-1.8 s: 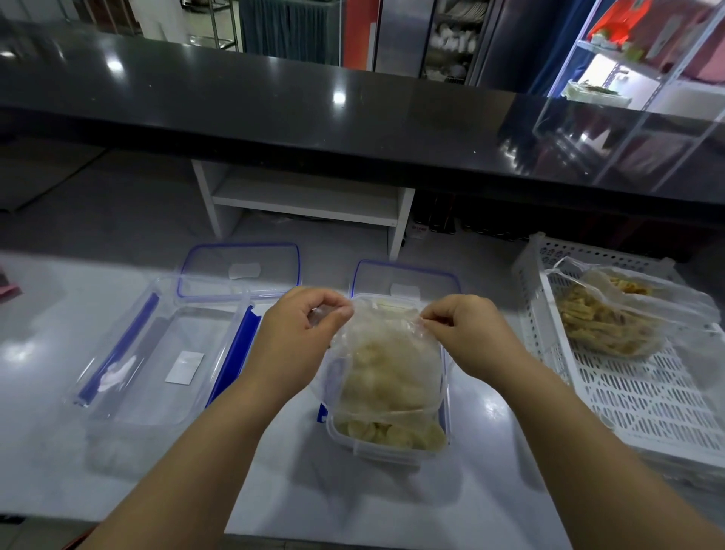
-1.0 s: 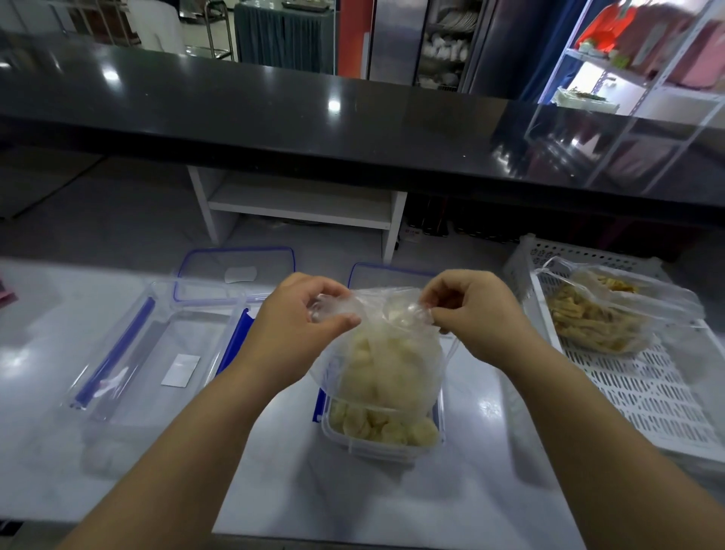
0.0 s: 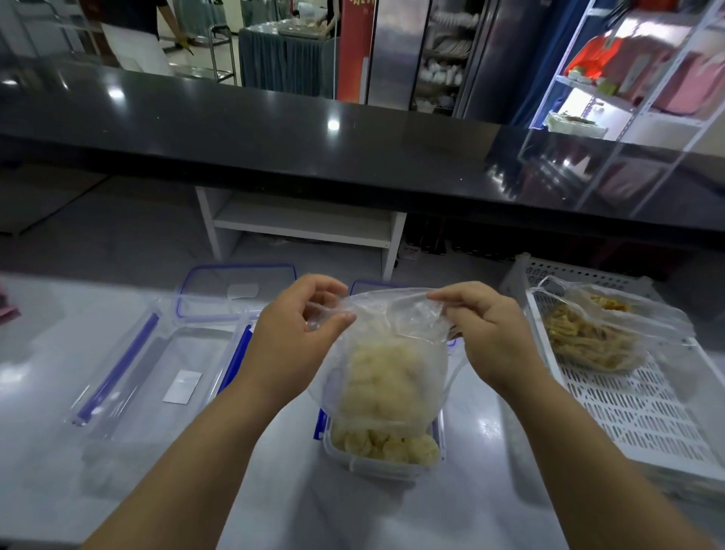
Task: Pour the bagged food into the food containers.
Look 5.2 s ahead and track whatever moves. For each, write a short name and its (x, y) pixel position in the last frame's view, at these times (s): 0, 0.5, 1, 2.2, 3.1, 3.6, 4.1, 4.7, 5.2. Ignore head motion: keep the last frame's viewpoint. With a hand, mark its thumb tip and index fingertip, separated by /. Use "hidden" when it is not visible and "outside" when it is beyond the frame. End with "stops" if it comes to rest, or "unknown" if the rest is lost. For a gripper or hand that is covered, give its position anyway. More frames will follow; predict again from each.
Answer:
clear plastic bag: (385, 354) (514, 337) (648, 371) (639, 396) (639, 396) hidden hidden hidden hidden
clear plastic bag: (606, 324) (606, 324) (606, 324) (634, 310) (444, 313) (102, 390) (130, 374) (110, 371) (113, 368)
yellow dried tofu sticks: (589, 335) (589, 335) (589, 335) (634, 323) (437, 335) (109, 421) (130, 392) (105, 384) (108, 375)
left hand: (354, 310)/(350, 293) (471, 324)/(474, 304) (578, 361)/(570, 360) (579, 278)/(574, 294) (358, 290)/(380, 303) (20, 337)/(37, 356) (92, 307)/(102, 325) (93, 345)/(110, 333) (110, 399)/(113, 348)
right hand: (445, 301)/(425, 295) (561, 332)/(574, 300) (724, 382)/(716, 364) (673, 299)/(684, 312) (487, 252)/(484, 284) (213, 307)/(194, 345) (210, 306)/(188, 329) (140, 360)/(161, 320) (130, 377)/(153, 331)

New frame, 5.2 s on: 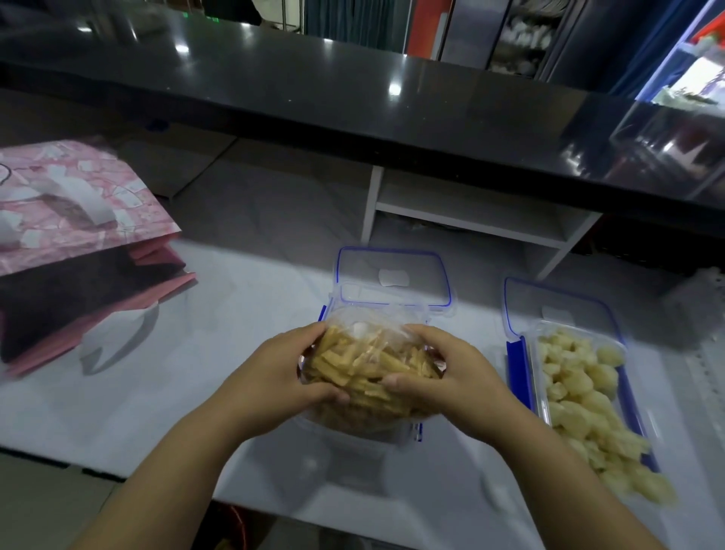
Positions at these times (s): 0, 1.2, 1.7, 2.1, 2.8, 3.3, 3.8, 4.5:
clear plastic bag: (368, 369) (380, 345) (381, 344) (376, 345) (383, 332) (376, 337) (374, 332) (365, 351)
yellow dried tofu sticks: (368, 376) (379, 350) (382, 350) (380, 353) (385, 344) (378, 352) (372, 358) (370, 360)
left hand: (351, 395)/(353, 343) (374, 399)/(366, 307) (343, 364)/(371, 332) (343, 361)/(371, 320) (341, 353)/(365, 317) (347, 346)/(365, 312) (364, 341)/(362, 298) (378, 400)/(369, 320)
right hand: (381, 379)/(388, 330) (407, 330)/(400, 330) (404, 336)/(392, 304) (389, 388)/(370, 310) (414, 338)/(398, 305) (411, 341)/(393, 319) (399, 324)/(397, 304) (400, 353)/(379, 325)

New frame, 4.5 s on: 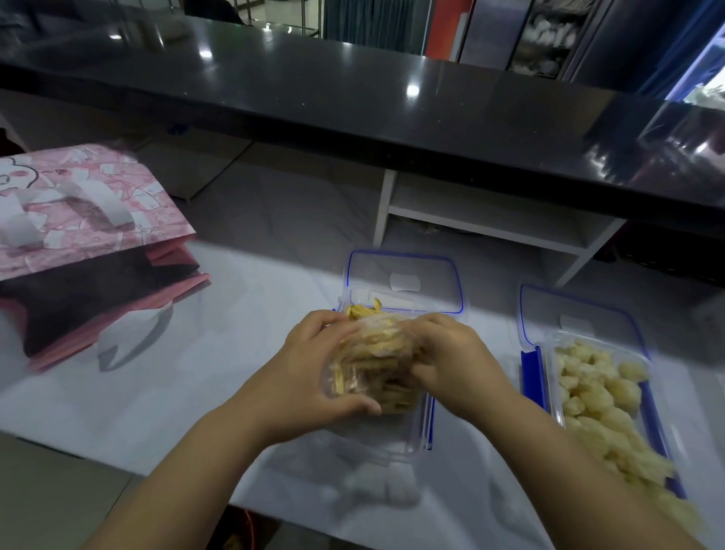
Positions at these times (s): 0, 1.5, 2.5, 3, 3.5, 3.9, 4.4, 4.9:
clear plastic bag: (372, 358) (381, 345) (380, 346) (376, 359) (376, 353) (377, 335) (387, 310) (394, 316)
yellow dried tofu sticks: (376, 369) (382, 371) (377, 391) (373, 395) (375, 386) stops
left hand: (383, 410)/(376, 326) (354, 378)/(371, 326) (365, 322)/(371, 317) (367, 342)/(368, 337) (354, 327)/(353, 331) (357, 309)/(350, 304) (347, 284)/(350, 282) (351, 287)/(356, 284)
right hand: (409, 361)/(387, 332) (410, 355)/(397, 325) (422, 315)/(396, 282) (416, 344)/(389, 339) (412, 330)/(397, 333) (409, 301)/(409, 314) (438, 271)/(425, 261) (460, 290)/(439, 277)

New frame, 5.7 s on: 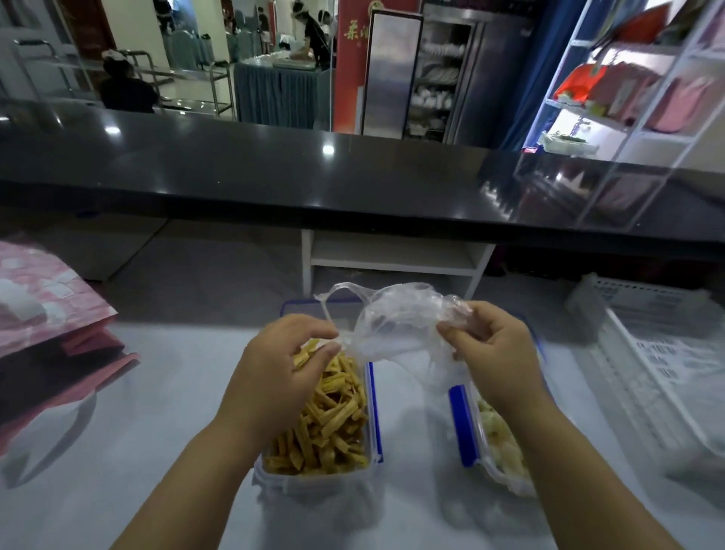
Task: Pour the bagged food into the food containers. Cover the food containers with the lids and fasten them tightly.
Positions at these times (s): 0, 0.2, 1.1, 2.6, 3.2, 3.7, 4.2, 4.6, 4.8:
clear plastic bag: (406, 327) (480, 361) (713, 351) (687, 354) stops
clear lid with blue rim: (528, 335) (528, 335) (528, 335) (528, 335) (528, 335) (494, 331) (519, 303) (542, 323) (526, 343)
left hand: (339, 341)/(343, 333) (422, 358)/(420, 359) (660, 370)/(652, 375) (333, 364)/(334, 366) (449, 329)/(439, 332) (443, 337)/(439, 335) (448, 302)/(464, 299) (487, 293)/(483, 315) (498, 340)/(473, 336)
right hand: (440, 323)/(439, 315) (512, 351)/(514, 340) (723, 361)/(715, 320) (416, 375)/(418, 362) (547, 336)/(552, 341) (566, 368)/(562, 366) (572, 313)/(577, 316) (613, 338)/(603, 330) (604, 372)/(593, 361)

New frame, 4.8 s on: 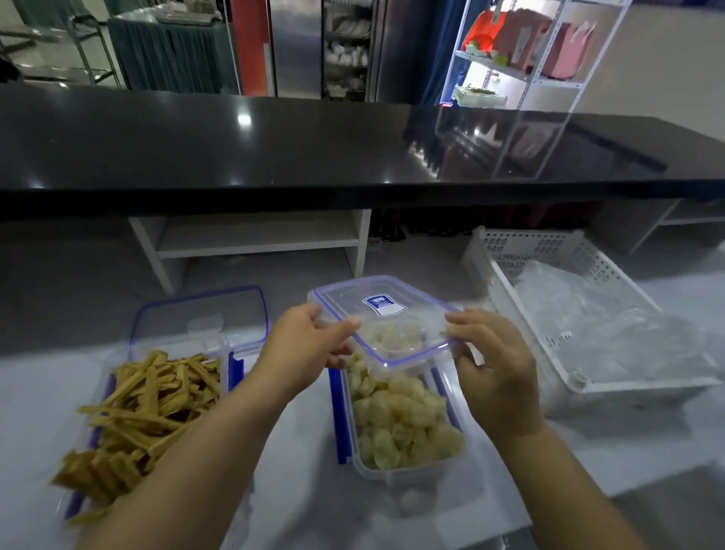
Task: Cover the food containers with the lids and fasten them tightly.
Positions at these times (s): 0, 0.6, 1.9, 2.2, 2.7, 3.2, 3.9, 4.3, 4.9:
clear lid with blue rim: (385, 318) (403, 396) (396, 392) (396, 393) (396, 394) (398, 385) (409, 376) stops
clear lid with blue rim: (202, 322) (202, 322) (202, 322) (202, 322) (202, 322) (202, 322) (202, 322) (202, 322) (198, 300)
left hand: (354, 320)/(338, 317) (364, 393)/(368, 360) (364, 385)/(345, 356) (360, 385)/(350, 360) (366, 389)/(364, 394) (368, 380)/(358, 387) (164, 335)/(163, 340) (120, 327)/(107, 345) (110, 317)/(113, 319)
right hand: (462, 336)/(449, 327) (455, 440)/(459, 393) (418, 390)/(427, 353) (430, 376)/(431, 351) (431, 376)/(430, 378) (433, 364)/(441, 374) (282, 341)/(286, 317) (254, 319)/(277, 322) (263, 312)/(263, 293)

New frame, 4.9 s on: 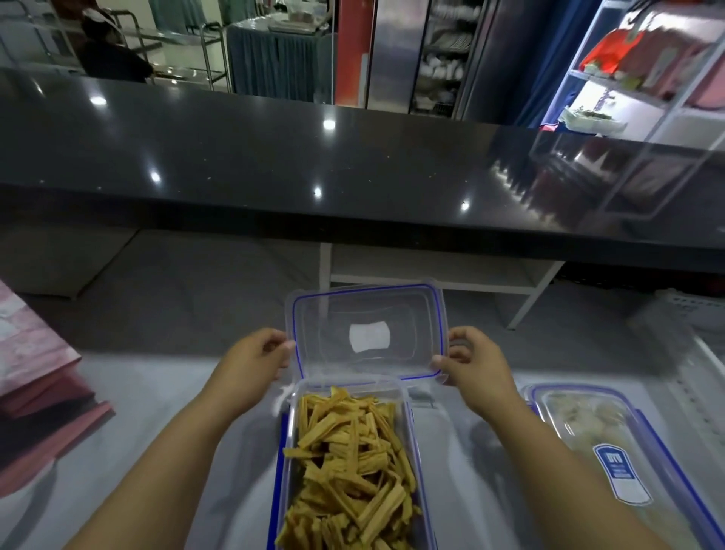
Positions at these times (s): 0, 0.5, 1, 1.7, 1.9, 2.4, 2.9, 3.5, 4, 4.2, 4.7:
yellow dried tofu sticks: (349, 474) (349, 474) (349, 474) (354, 495) (357, 478) (375, 463) (381, 464) (383, 471) stops
clear lid with blue rim: (368, 335) (369, 344) (383, 432) (360, 476) (368, 457) (378, 449) (394, 442) (390, 452) (379, 460) (377, 460) (373, 458)
clear container with blue latches: (349, 474) (349, 474) (349, 474) (354, 501) (358, 487) (372, 472) (381, 470) (384, 481) (378, 489) stops
left hand: (290, 341)/(294, 344) (342, 315)/(341, 347) (322, 450)/(335, 408) (291, 484)/(288, 486) (299, 461)/(295, 463) (312, 454)/(307, 462) (323, 445)/(321, 445) (328, 449)/(327, 452) (329, 447)/(329, 404) (326, 449)/(331, 420) (331, 439)/(290, 417)
right hand: (435, 359)/(442, 340) (449, 368)/(442, 349) (441, 449)/(451, 392) (409, 466)/(414, 499) (415, 455)/(406, 476) (429, 443)/(414, 460) (446, 444)/(432, 456) (438, 447)/(440, 480) (418, 442)/(415, 406) (414, 445)/(420, 399) (415, 444)/(445, 411)

